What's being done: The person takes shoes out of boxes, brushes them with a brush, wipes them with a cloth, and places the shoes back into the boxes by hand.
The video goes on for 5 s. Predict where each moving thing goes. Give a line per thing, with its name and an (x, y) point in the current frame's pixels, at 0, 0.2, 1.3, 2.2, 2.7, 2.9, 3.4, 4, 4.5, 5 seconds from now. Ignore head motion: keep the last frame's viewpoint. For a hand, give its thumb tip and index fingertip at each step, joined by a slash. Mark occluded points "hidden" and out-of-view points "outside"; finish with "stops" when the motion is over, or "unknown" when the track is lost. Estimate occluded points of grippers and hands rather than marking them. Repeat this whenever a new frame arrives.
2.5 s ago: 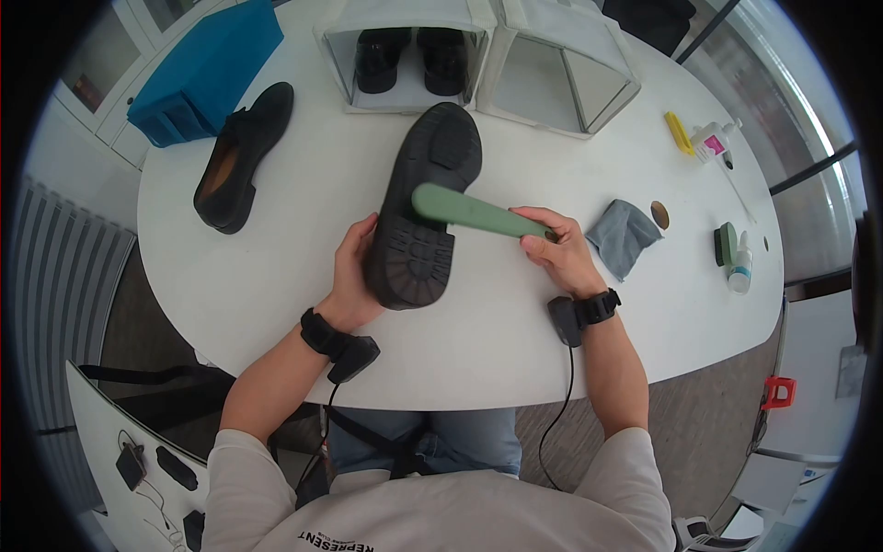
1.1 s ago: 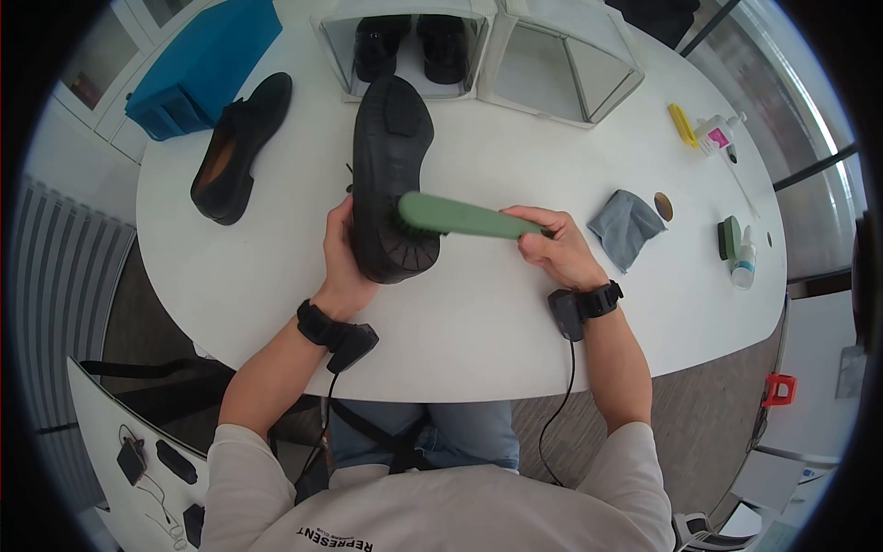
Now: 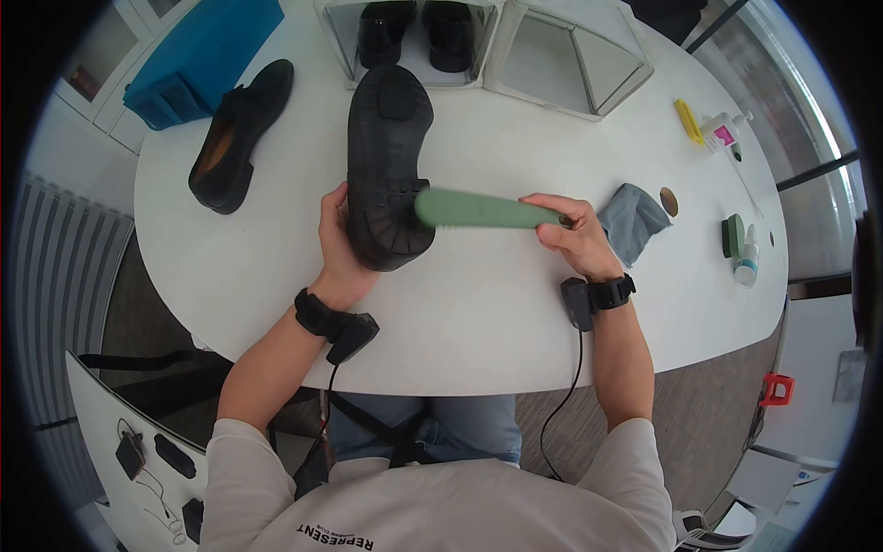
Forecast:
black lace-up leather shoe: (385, 168) (386, 167) (412, 174) (420, 183) (417, 181) (417, 181) (428, 187) (423, 184) (413, 179) (413, 178)
green long-handled brush: (488, 211) (488, 227) (476, 202) (484, 192) (489, 188) (479, 233) (474, 202) (472, 204) (484, 193) (473, 222)
left hand: (343, 182)/(391, 174) (343, 182)/(391, 175) (369, 183)/(408, 186) (370, 188)/(416, 192) (368, 188)/(414, 193) (367, 187)/(414, 192) (380, 190)/(422, 196) (375, 187)/(417, 194) (358, 190)/(407, 190) (361, 187)/(410, 184)

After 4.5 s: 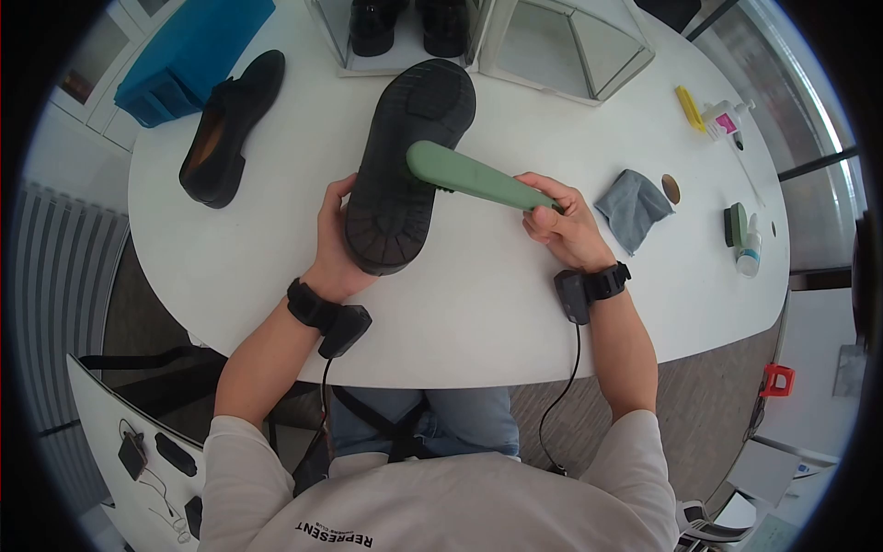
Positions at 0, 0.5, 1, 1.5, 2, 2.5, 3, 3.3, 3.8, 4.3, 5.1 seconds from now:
black lace-up leather shoe: (404, 166) (404, 165) (404, 165) (404, 162) (410, 166) (420, 172) (420, 171) (422, 174) (418, 171) (406, 165) (424, 175)
green long-handled brush: (479, 179) (468, 209) (468, 204) (469, 191) (463, 189) (460, 192) (474, 255) (469, 232) (470, 186) (473, 216) (470, 185)
left hand: (348, 179)/(398, 178) (350, 176)/(401, 172) (347, 177)/(400, 176) (348, 175)/(401, 175) (354, 174)/(408, 179) (369, 178)/(414, 185) (370, 176)/(414, 183) (372, 178)/(413, 182) (366, 176)/(412, 181) (349, 176)/(404, 178) (372, 175)/(416, 184)
right hand: (537, 212)/(511, 185) (522, 225)/(502, 201) (520, 219)/(499, 197) (525, 210)/(503, 189) (520, 231)/(506, 199) (519, 220)/(506, 194) (534, 249)/(513, 214) (536, 241)/(515, 200) (528, 215)/(513, 188) (531, 230)/(513, 197) (529, 217)/(513, 191)

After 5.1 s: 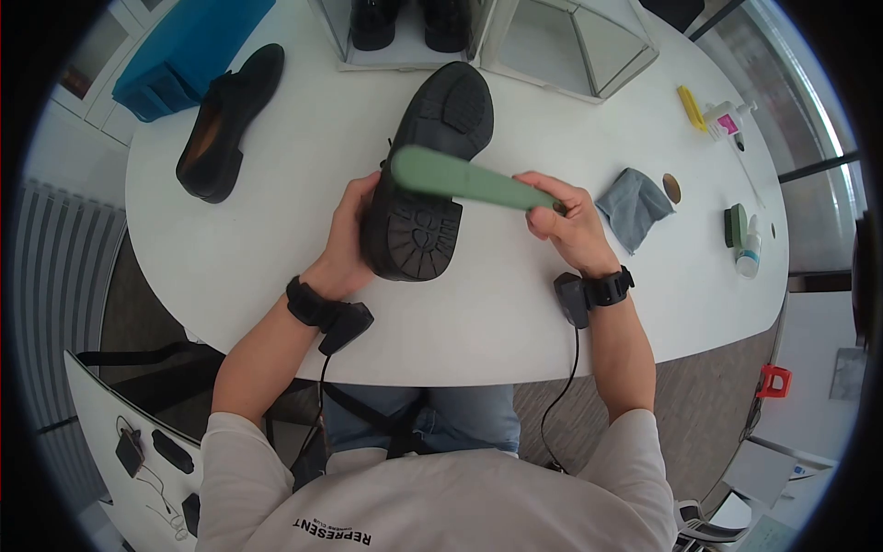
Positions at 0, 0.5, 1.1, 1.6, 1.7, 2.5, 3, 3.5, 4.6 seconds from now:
black lace-up leather shoe: (425, 171) (426, 173) (425, 175) (422, 171) (429, 178) (408, 166) (436, 183) (419, 173) (440, 192)
green long-handled brush: (472, 182) (471, 176) (468, 184) (464, 191) (454, 193) (495, 185) (467, 192) (488, 170) (487, 184)
left hand: (373, 171)/(417, 180) (373, 173)/(418, 182) (371, 175)/(416, 184) (366, 177)/(411, 181) (372, 179)/(418, 187) (350, 172)/(406, 175) (381, 184)/(425, 196) (362, 176)/(416, 184) (382, 186)/(426, 198)
right hand: (531, 215)/(514, 189) (530, 200)/(515, 176) (526, 210)/(503, 191) (536, 212)/(506, 202) (528, 211)/(500, 203) (544, 205)/(526, 185) (517, 219)/(501, 191) (534, 197)/(522, 171) (539, 206)/(524, 181)

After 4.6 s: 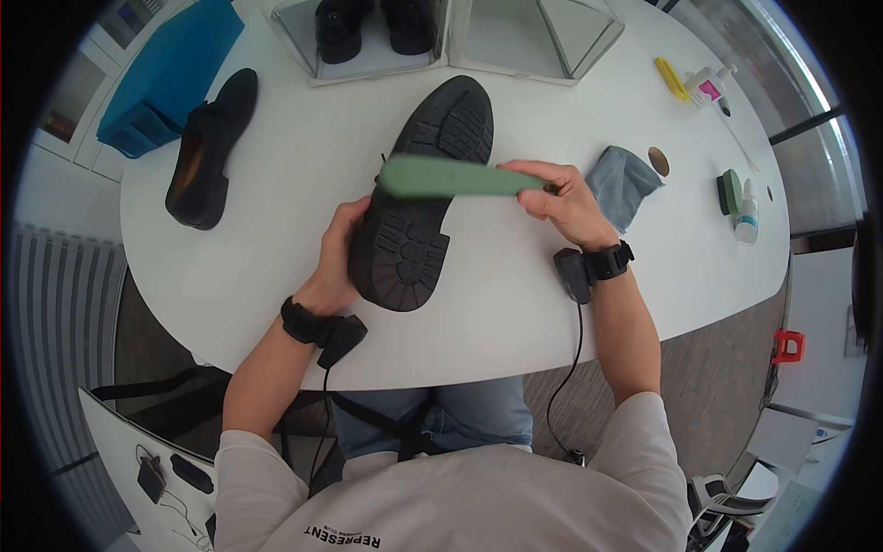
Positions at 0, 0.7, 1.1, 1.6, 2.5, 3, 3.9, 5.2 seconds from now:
black lace-up leather shoe: (417, 193) (418, 192) (394, 174) (416, 190) (423, 201) (394, 172) (418, 195) (414, 194)
green long-handled brush: (462, 179) (517, 101) (498, 112) (519, 99) (515, 99) (519, 93) (508, 106) (509, 106)
left hand: (359, 195)/(404, 201) (360, 195)/(408, 205) (329, 193)/(364, 192) (362, 196)/(396, 200) (360, 203)/(410, 212) (326, 191)/(374, 185) (356, 199)/(407, 208) (351, 197)/(404, 205)
right hand: (517, 195)/(500, 172) (554, 140)/(544, 127) (543, 151)/(530, 132) (554, 141)/(545, 126) (556, 142)/(544, 125) (556, 141)/(546, 125) (552, 146)/(541, 127) (552, 147)/(542, 127)

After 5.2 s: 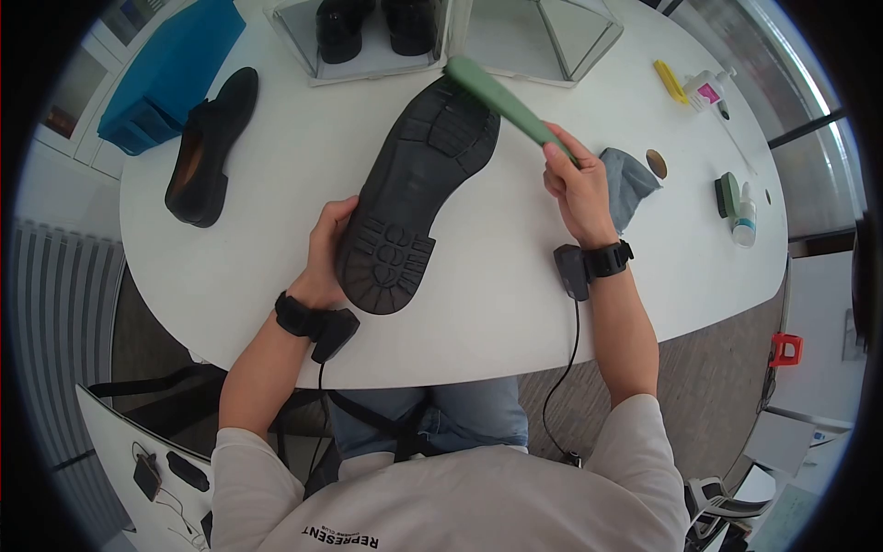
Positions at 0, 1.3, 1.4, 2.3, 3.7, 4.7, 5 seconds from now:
black lace-up leather shoe: (411, 193) (413, 192) (412, 192) (384, 169) (400, 180) (412, 188) (392, 174)
green long-handled brush: (506, 106) (515, 96) (505, 109) (502, 108) (525, 94) (529, 93) (489, 131)
left hand: (348, 195)/(400, 203) (349, 196)/(400, 206) (352, 197)/(402, 207) (320, 188)/(362, 181) (338, 188)/(379, 192) (349, 194)/(399, 201) (328, 187)/(375, 182)
right hand: (548, 147)/(539, 128) (553, 143)/(545, 124) (550, 150)/(539, 129) (548, 150)/(537, 130) (562, 136)/(554, 123) (564, 138)/(557, 122) (537, 164)/(527, 140)

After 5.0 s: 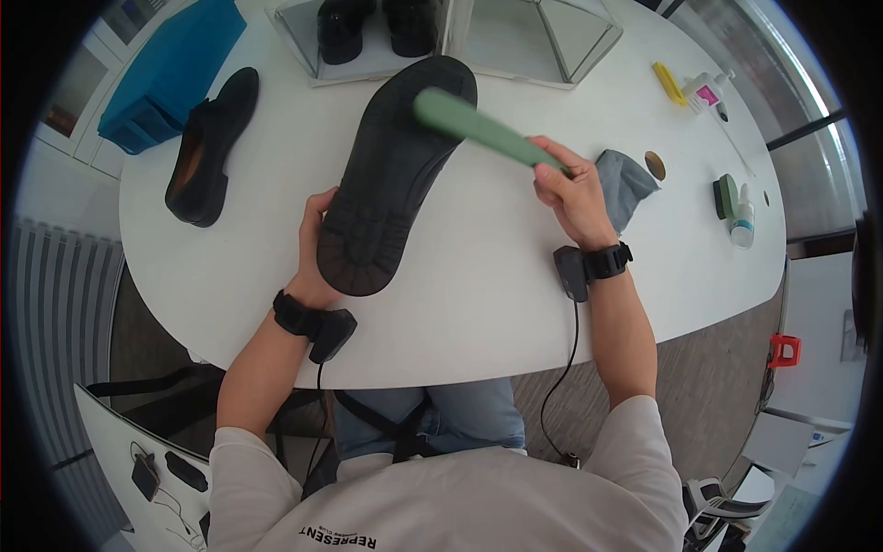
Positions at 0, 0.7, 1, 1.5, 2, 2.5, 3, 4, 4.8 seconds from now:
black lace-up leather shoe: (392, 175) (401, 186) (397, 181) (399, 182) (390, 177) (410, 194) (399, 184) (372, 176) (413, 193)
green long-handled brush: (488, 132) (478, 141) (489, 132) (516, 107) (482, 139) (514, 101) (466, 162) (461, 157) (518, 100)
left hand: (327, 188)/(375, 183) (349, 188)/(389, 192) (336, 189)/(386, 192) (339, 187)/(388, 191) (328, 188)/(365, 190) (352, 193)/(402, 205) (338, 190)/(385, 193) (330, 208)/(357, 196) (352, 195)/(404, 205)
right hand: (536, 166)/(525, 142) (524, 172)/(514, 149) (534, 162)/(526, 138) (547, 146)/(547, 129) (527, 168)/(519, 144) (549, 144)/(543, 128) (520, 187)/(507, 161) (511, 187)/(500, 162) (553, 143)/(546, 132)

